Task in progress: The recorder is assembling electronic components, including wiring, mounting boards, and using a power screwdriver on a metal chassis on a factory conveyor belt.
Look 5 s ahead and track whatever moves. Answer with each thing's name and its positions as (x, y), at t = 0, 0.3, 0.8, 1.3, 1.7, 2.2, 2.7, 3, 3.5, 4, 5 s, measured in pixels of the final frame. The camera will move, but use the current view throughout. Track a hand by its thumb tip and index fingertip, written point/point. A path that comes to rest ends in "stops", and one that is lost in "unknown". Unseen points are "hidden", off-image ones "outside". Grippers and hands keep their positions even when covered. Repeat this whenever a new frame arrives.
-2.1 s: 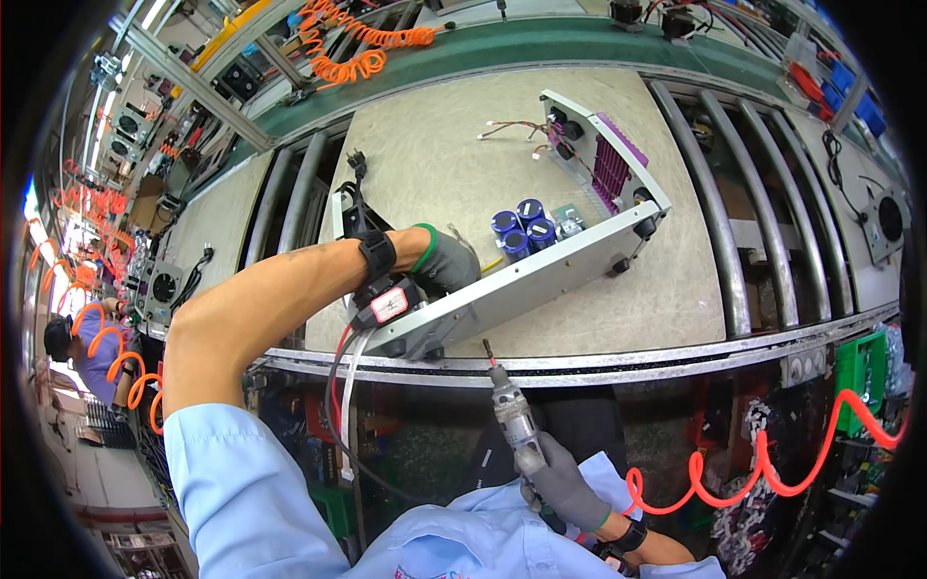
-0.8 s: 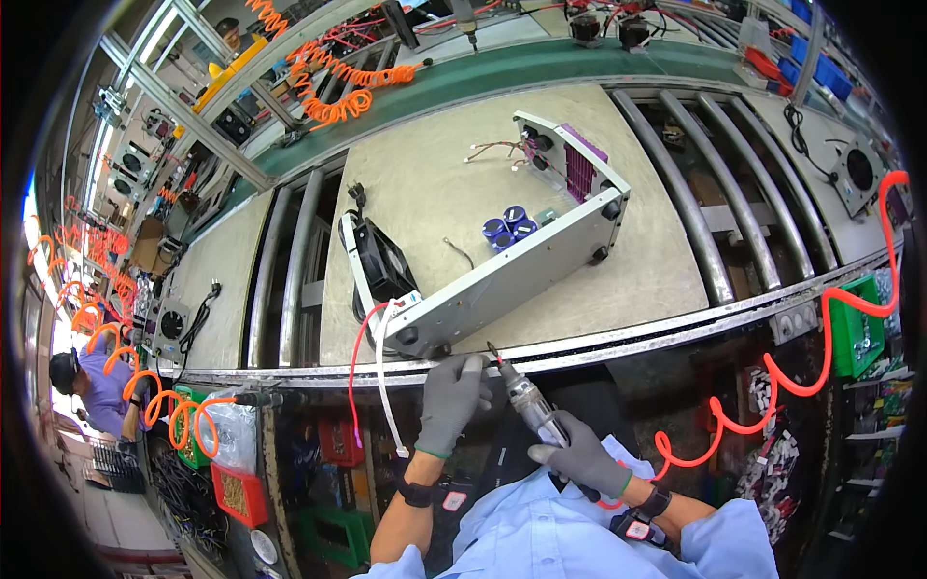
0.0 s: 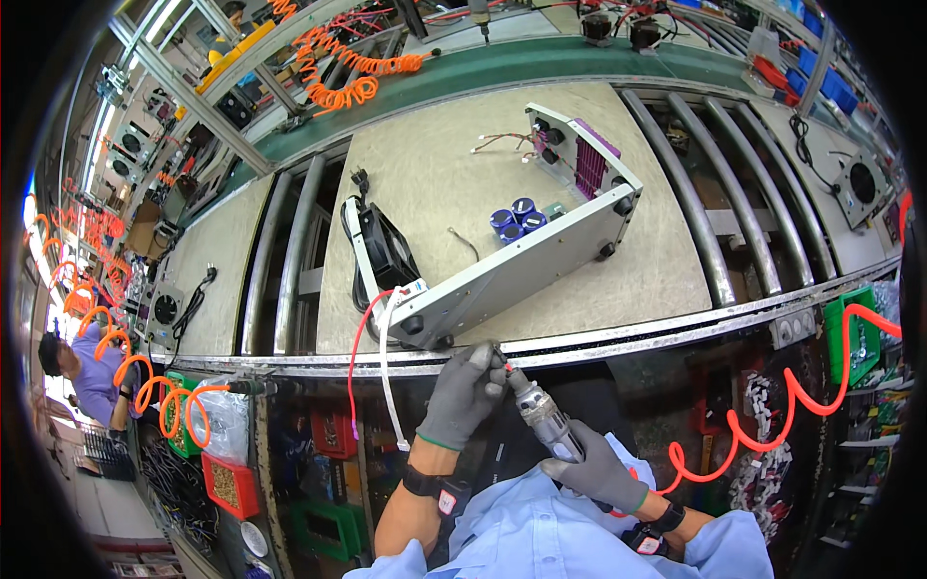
grey metal chassis with fan and purple panel: (514, 272) (514, 272) (514, 272) (514, 272) (514, 272) (514, 272) (523, 266) (524, 272) (520, 281) (520, 276) (534, 230)
straight silver pneumatic screwdriver: (545, 417) (547, 419) (543, 419) (537, 412) (535, 392) (532, 394) (524, 391) (521, 393) (521, 397) (523, 395) (792, 342)
left hand: (482, 342)/(494, 349) (485, 341)/(496, 349) (483, 345)/(490, 350) (482, 346)/(487, 344) (461, 442)/(469, 434) (405, 293)/(412, 292) (464, 295)/(467, 295) (472, 304)/(462, 304) (458, 313)/(454, 308) (463, 300)/(461, 295) (469, 245)/(461, 229)
right hand: (544, 469)/(553, 445) (546, 467)/(557, 440) (556, 466)/(543, 456) (537, 455)/(546, 437) (530, 433)/(538, 420) (525, 435)/(531, 422) (516, 436)/(522, 425) (517, 439)/(522, 428) (516, 440)/(519, 432) (520, 441)/(526, 424) (782, 351)/(794, 346)

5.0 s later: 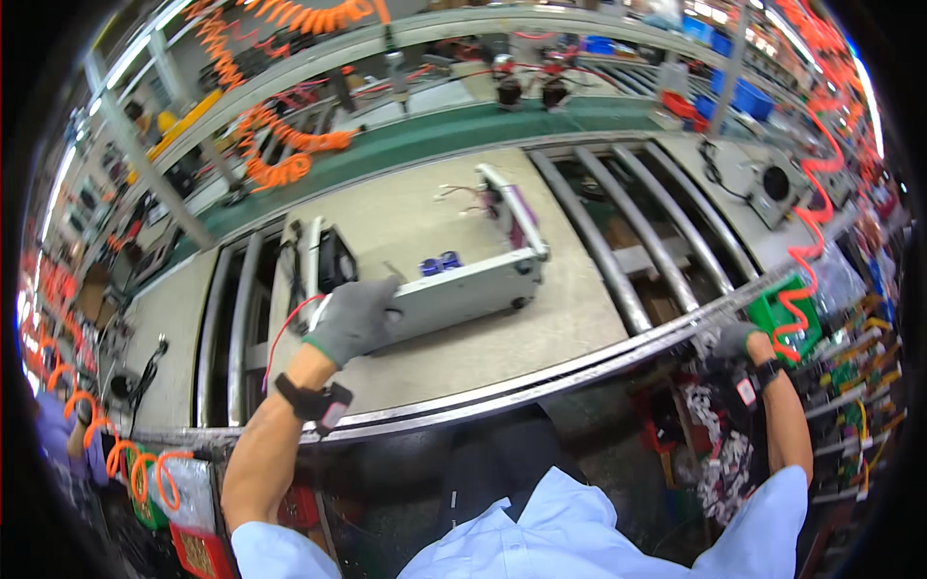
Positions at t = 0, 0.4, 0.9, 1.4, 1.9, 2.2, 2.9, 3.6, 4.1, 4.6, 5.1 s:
grey metal chassis with fan and purple panel: (449, 297) (452, 348) (462, 340) (499, 320) (501, 320) (484, 324) (449, 337) (450, 331) (448, 321) (459, 340) (508, 359)
straight silver pneumatic screwdriver: (721, 347) (732, 368) (732, 368) (732, 368) (732, 368) (732, 368) (732, 368) (732, 368) (732, 368) (732, 368) hidden
circuit board with blue capacitors: (442, 265) (442, 265) (461, 281) (442, 283) (438, 315) (424, 320) (413, 329) (419, 327) (416, 320) (459, 317) (459, 317)
left hand: (395, 315)/(387, 301) (446, 394)/(441, 376) (469, 388)/(470, 363) (481, 356)/(479, 350) (460, 382)/(457, 371) (449, 384)/(441, 373) (431, 387)/(422, 366) (436, 390)/(428, 368) (432, 384)/(423, 374) (458, 395)/(449, 392) (466, 436)/(465, 419)
right hand: (713, 358)/(725, 351) (617, 366)/(623, 351) (452, 282)/(464, 250) (442, 275)/(459, 243) (443, 313)/(450, 285) (434, 318)/(437, 288) (420, 330)/(423, 302) (419, 334)/(425, 303) (416, 328)/(423, 296) (366, 165)/(388, 153) (397, 90)/(416, 89)

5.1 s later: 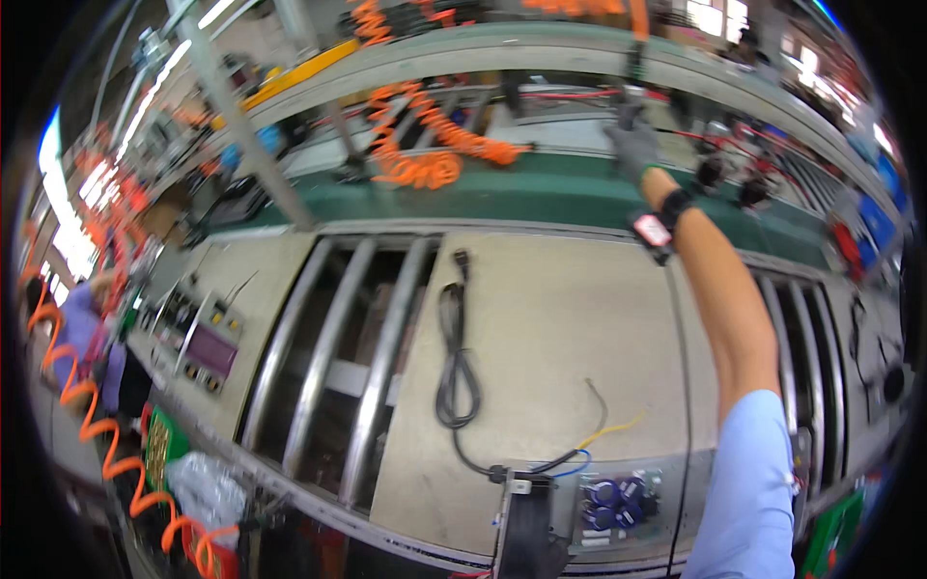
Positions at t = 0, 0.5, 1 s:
grey metal chassis with fan and purple panel: (623, 518) (646, 476) (633, 504)
pistol-grip pneumatic screwdriver: (632, 113) (648, 82) (745, 418)
left hand: (540, 557)/(549, 545) (568, 533)/(576, 513) outside
right hand: (603, 124)/(622, 130) (623, 76)/(633, 81) (742, 426)/(752, 362)

